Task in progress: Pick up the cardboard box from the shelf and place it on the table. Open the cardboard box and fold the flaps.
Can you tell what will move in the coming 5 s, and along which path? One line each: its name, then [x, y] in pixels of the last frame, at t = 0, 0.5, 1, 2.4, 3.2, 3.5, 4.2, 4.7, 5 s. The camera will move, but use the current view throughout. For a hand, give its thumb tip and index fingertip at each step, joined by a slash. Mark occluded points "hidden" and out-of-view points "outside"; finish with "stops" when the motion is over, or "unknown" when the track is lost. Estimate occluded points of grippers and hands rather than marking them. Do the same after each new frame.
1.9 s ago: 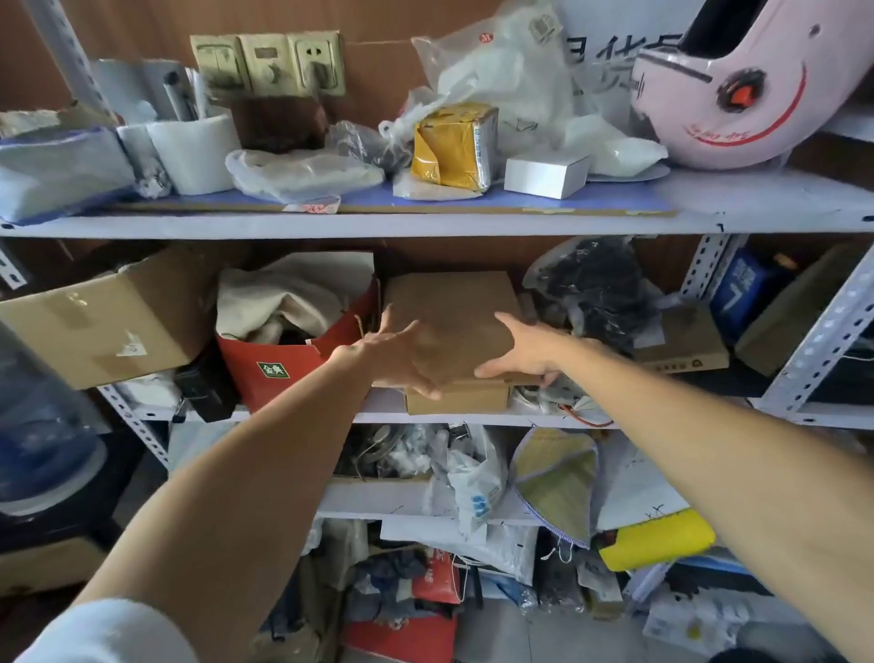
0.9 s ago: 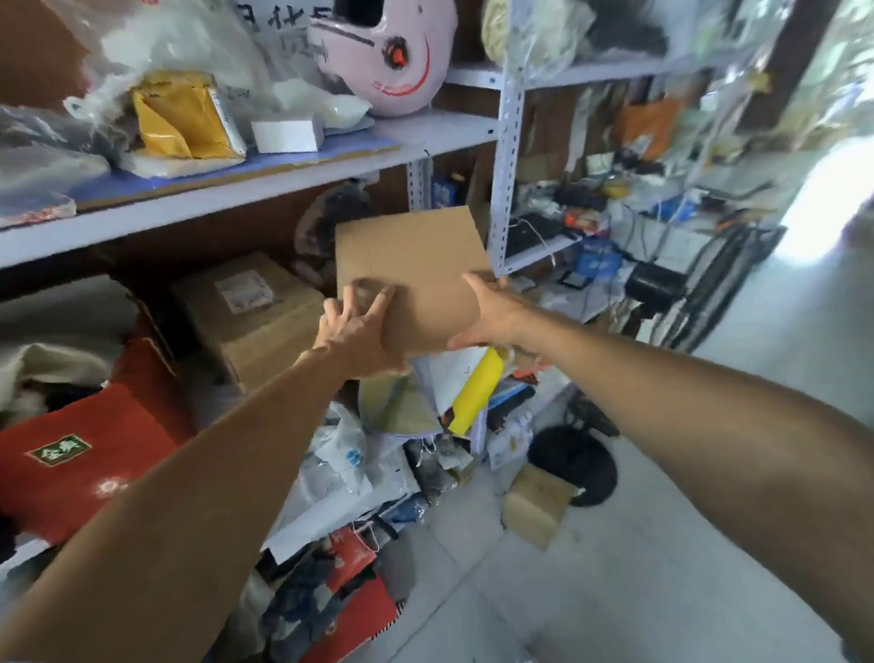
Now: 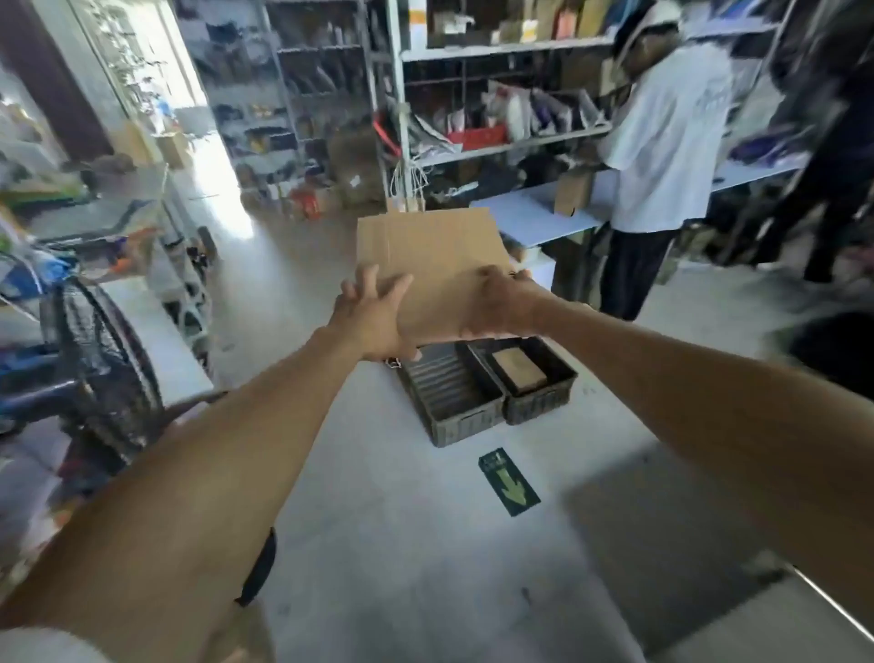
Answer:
brown cardboard box: [434, 273] [568, 258] [680, 233] outside outside outside outside outside outside
left hand: [421, 360]/[408, 277] [536, 318]/[545, 255] [632, 281]/[660, 231] outside outside outside outside outside outside
right hand: [474, 353]/[471, 292] [574, 304]/[609, 267] [676, 272]/[730, 248] outside outside outside outside outside outside

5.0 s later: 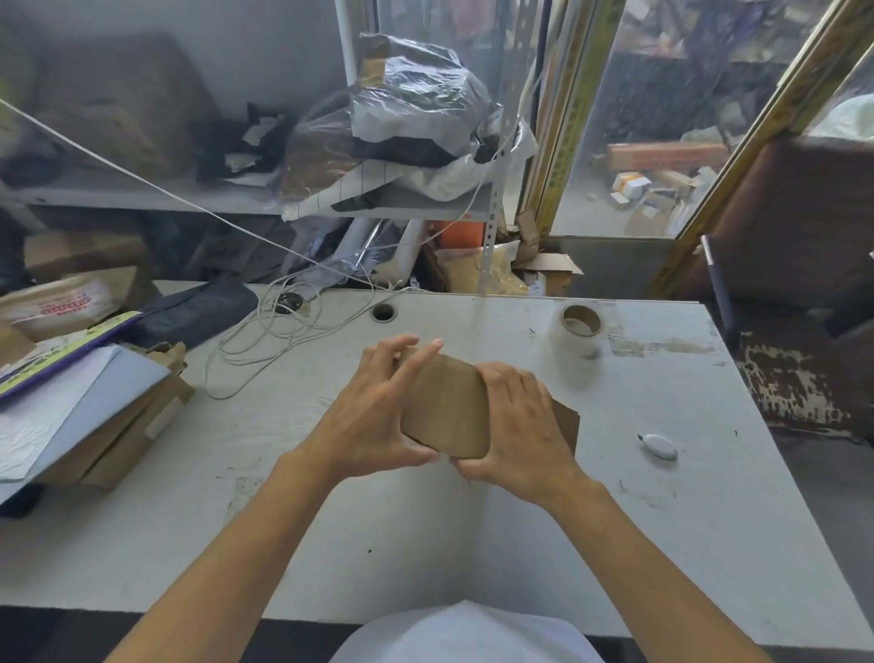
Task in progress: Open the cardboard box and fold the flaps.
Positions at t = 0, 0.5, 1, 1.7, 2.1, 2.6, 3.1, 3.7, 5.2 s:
brown cardboard box: [471, 407] [464, 418] [492, 426] [460, 437] [462, 435] [456, 440] stops
left hand: [439, 458]/[438, 341] [477, 469]/[463, 344] [457, 422]/[442, 409] [428, 458]/[431, 440] [425, 457]/[410, 390] [425, 442]/[373, 355] [422, 441]/[420, 404] [425, 441]/[421, 409] [439, 447]/[440, 402]
right hand: [447, 459]/[475, 369] [458, 472]/[460, 364] [519, 451]/[541, 394] [482, 446]/[493, 374] [489, 451]/[518, 395] [494, 436]/[516, 402] [481, 439]/[496, 419] [488, 432]/[494, 409] [484, 424]/[491, 404]

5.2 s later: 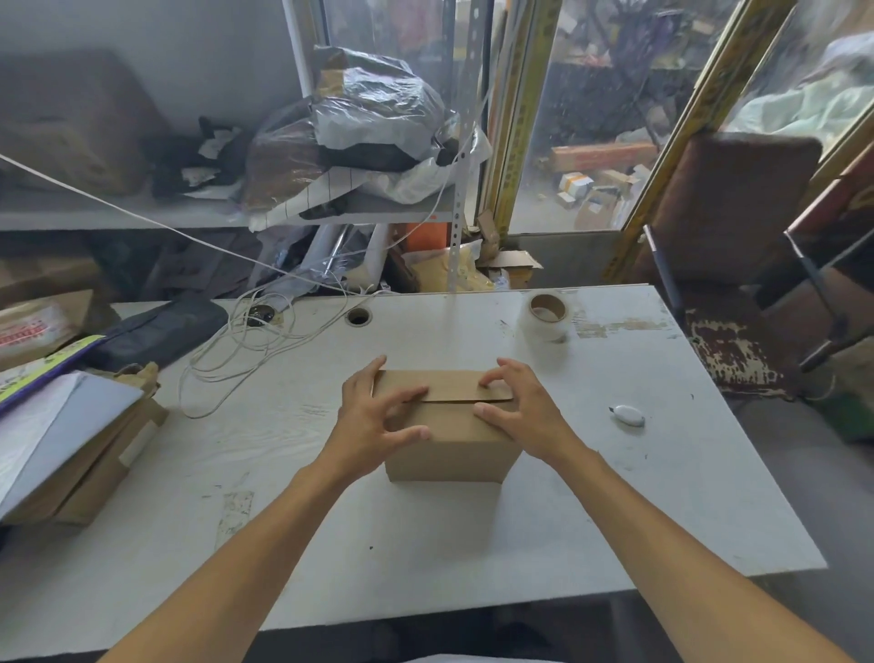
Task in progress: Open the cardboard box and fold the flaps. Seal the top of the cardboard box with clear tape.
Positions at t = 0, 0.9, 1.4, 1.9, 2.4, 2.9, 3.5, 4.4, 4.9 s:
brown cardboard box: [447, 422] [453, 417] [463, 395] [485, 342] [486, 338] [487, 340] [481, 347] stops
roll of clear tape: [545, 316] [545, 316] [545, 316] [545, 316] [547, 315] [552, 245] [499, 279] stops
left hand: [434, 431]/[431, 390] [515, 434]/[499, 354] [532, 400]/[505, 332] [545, 344]/[514, 289] [546, 346]/[512, 296] [542, 344]/[512, 294] [486, 349]/[457, 298] [481, 329]/[453, 307] [477, 321]/[469, 321]
right hand: [474, 406]/[478, 386] [505, 415]/[498, 373] [538, 349]/[548, 320] [552, 331]/[555, 302] [559, 331]/[549, 320] [566, 268]/[560, 254] [503, 314]/[504, 299] [479, 287]/[490, 266] [480, 287]/[491, 265]

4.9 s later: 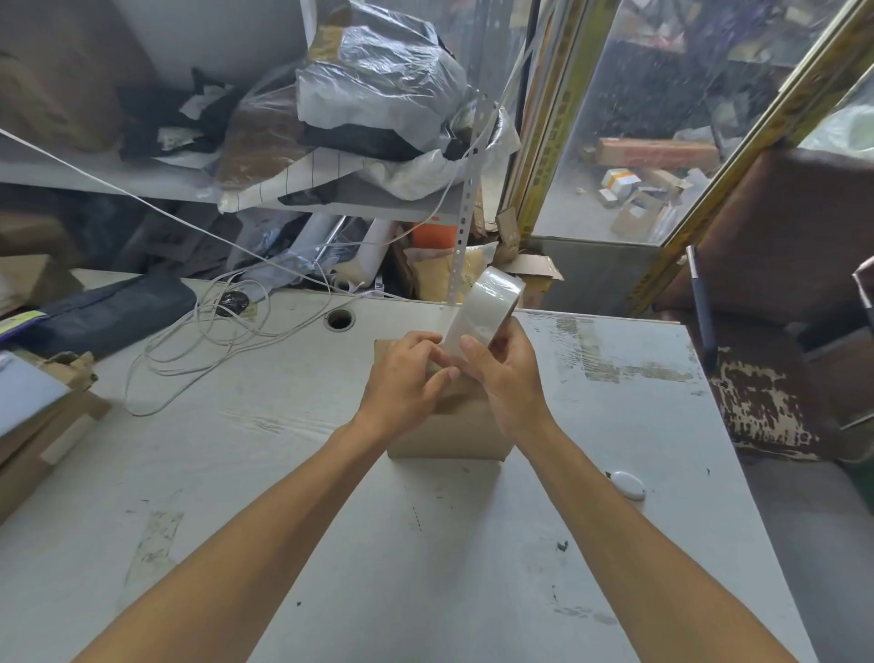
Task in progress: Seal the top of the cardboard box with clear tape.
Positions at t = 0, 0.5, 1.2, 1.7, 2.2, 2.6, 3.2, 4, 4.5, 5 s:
brown cardboard box: [445, 406] [448, 404] [453, 401] [451, 401] [453, 402] [455, 403] [453, 404] [456, 403] [462, 396] [460, 404]
roll of clear tape: [483, 314] [487, 305] [487, 339] [504, 344] [514, 346] [524, 342] [547, 341] [571, 358] [587, 376] [615, 335]
left hand: [454, 367]/[445, 364] [480, 396]/[446, 299] [500, 391]/[469, 296] [475, 388]/[463, 336] [467, 358]/[459, 374] [453, 352]/[441, 367] [450, 349]/[440, 363] [463, 360]/[444, 372] [478, 366]/[453, 379] [451, 326]/[432, 342]
right hand: [457, 333]/[477, 305] [476, 317]/[484, 309] [479, 348]/[509, 328] [481, 362]/[503, 310] [494, 365]/[511, 317] [496, 360]/[500, 312] [508, 364]/[522, 310] [550, 382]/[547, 329] [582, 404]/[576, 354] [598, 353]/[602, 304]

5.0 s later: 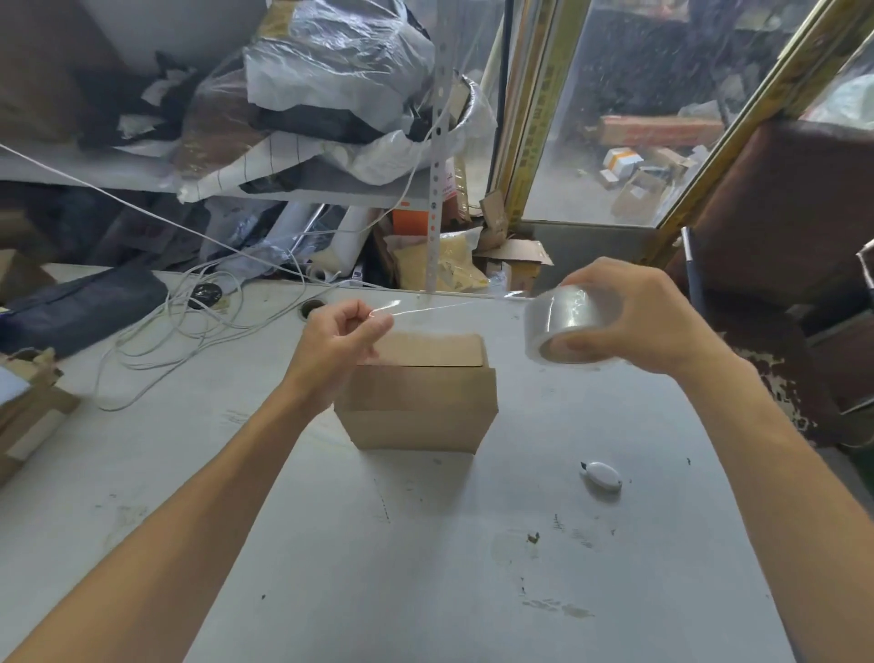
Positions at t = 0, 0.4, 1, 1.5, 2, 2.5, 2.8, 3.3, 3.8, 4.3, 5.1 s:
roll of clear tape: [571, 324] [488, 335] [505, 381] [512, 375] [522, 370] [457, 339] [488, 338] [563, 356] [561, 353] [557, 364] [550, 363]
left hand: [393, 317]/[379, 334] [308, 328]/[290, 351] [325, 361]/[306, 368] [320, 350]/[306, 367] [316, 342]/[314, 361] [307, 336]/[310, 357] [316, 335]/[315, 354] [313, 325]/[305, 347] [283, 318]/[266, 333] [301, 322]/[298, 339] [327, 345]/[312, 341]
right hand: [550, 343]/[556, 291] [464, 354]/[466, 300] [475, 393]/[483, 344] [481, 391]/[486, 343] [513, 391]/[521, 338] [458, 361]/[466, 303] [490, 352]/[492, 300] [536, 374]/[554, 318] [518, 364]/[547, 319] [511, 386]/[544, 337] [509, 387]/[546, 350]

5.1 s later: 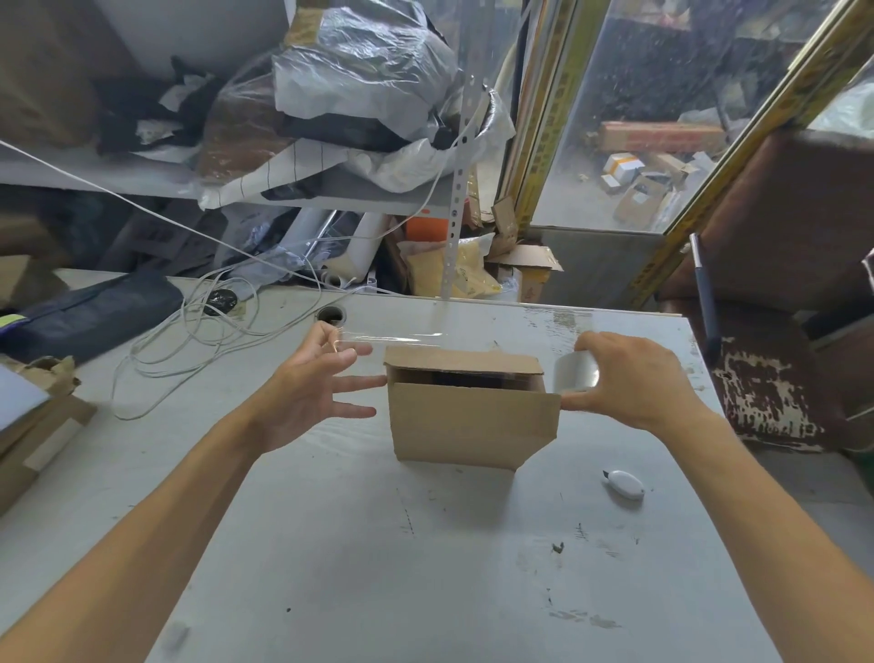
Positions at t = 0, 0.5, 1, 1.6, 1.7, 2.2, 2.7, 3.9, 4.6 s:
brown cardboard box: [470, 407] [469, 409] [463, 411] [468, 409] [463, 411] [466, 412] [465, 410] [448, 419] [437, 427]
roll of clear tape: [584, 375] [610, 347] [554, 366] [568, 368] [562, 370] [565, 371] [560, 372] [534, 355] [532, 366]
left hand: [371, 359]/[349, 352] [363, 356]/[336, 344] [320, 358]/[295, 347] [360, 360]/[325, 371] [368, 367]/[336, 375] [348, 374]/[353, 397] [376, 391]/[372, 409] [390, 455]/[384, 351] [380, 452]/[374, 360]
right hand: [544, 399]/[577, 360] [569, 373]/[598, 315] [519, 379]/[548, 333] [536, 382]/[568, 345] [533, 382]/[564, 345] [535, 384]/[563, 345] [530, 385]/[560, 349] [496, 373]/[530, 325] [495, 384]/[528, 339]

